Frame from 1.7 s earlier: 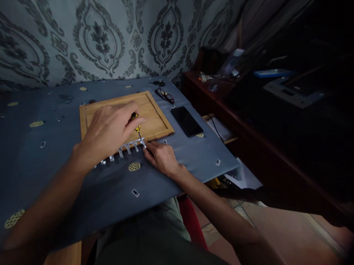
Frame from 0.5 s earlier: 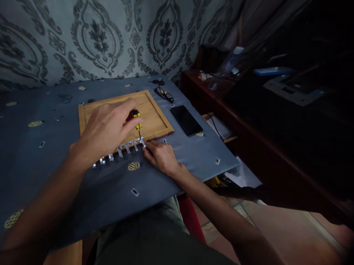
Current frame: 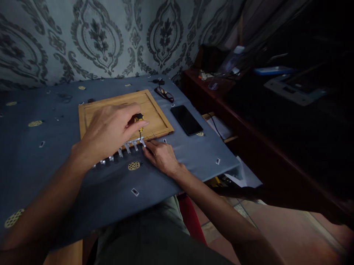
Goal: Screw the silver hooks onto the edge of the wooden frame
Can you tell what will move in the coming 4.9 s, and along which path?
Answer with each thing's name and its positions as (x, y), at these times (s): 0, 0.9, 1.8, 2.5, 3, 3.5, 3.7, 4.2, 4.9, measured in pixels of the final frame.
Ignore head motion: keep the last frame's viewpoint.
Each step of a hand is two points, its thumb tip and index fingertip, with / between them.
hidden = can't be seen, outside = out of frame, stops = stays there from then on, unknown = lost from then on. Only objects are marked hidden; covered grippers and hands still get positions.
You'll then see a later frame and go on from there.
left hand: (142, 121)/(133, 123) (139, 116)/(139, 113) (138, 117)/(137, 116) (136, 118)/(140, 116) (136, 118)/(142, 116) (142, 115)/(140, 118) (139, 115)/(142, 117) (139, 114)/(139, 116) (134, 114)/(139, 116)

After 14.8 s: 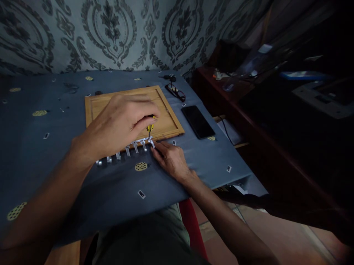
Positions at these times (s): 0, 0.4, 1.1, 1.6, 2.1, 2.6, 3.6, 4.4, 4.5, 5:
yellow and black screwdriver: (150, 127) (142, 117) (147, 123) (148, 124) (149, 126) (151, 126) (150, 126) (145, 122) (146, 123) (148, 124)
left hand: (156, 116)/(154, 122) (145, 105)/(145, 105) (151, 110)/(149, 115) (151, 111)/(151, 115) (150, 116)/(153, 115) (155, 114)/(155, 120) (153, 114)/(152, 119) (146, 111)/(145, 112) (147, 112)/(146, 113) (150, 113)/(149, 116)

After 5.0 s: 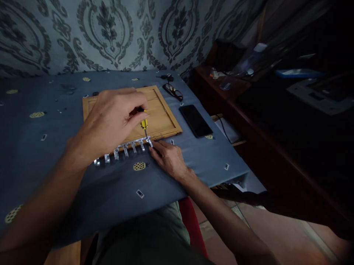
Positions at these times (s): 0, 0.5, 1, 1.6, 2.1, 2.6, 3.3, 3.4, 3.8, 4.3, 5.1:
yellow and black screwdriver: (144, 124) (146, 124) (145, 124) (147, 123) (146, 123) (150, 134) (150, 136) (151, 137) (153, 131) (150, 135) (151, 132)
left hand: (146, 112)/(145, 116) (149, 113)/(147, 119) (146, 112)/(145, 119) (148, 112)/(148, 115) (149, 109)/(154, 108) (163, 67)/(161, 100) (170, 90)/(174, 96) (176, 83)/(175, 103) (170, 60)/(168, 107) (171, 90)/(170, 102) (164, 57)/(167, 107)

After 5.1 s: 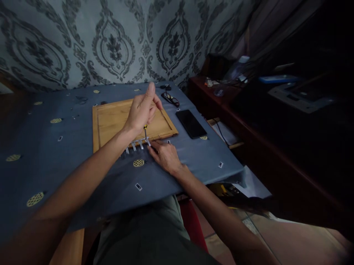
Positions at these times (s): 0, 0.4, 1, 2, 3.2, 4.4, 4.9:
left hand: (151, 74)/(158, 109) (157, 79)/(158, 105) (153, 75)/(159, 109) (153, 80)/(156, 109) unknown

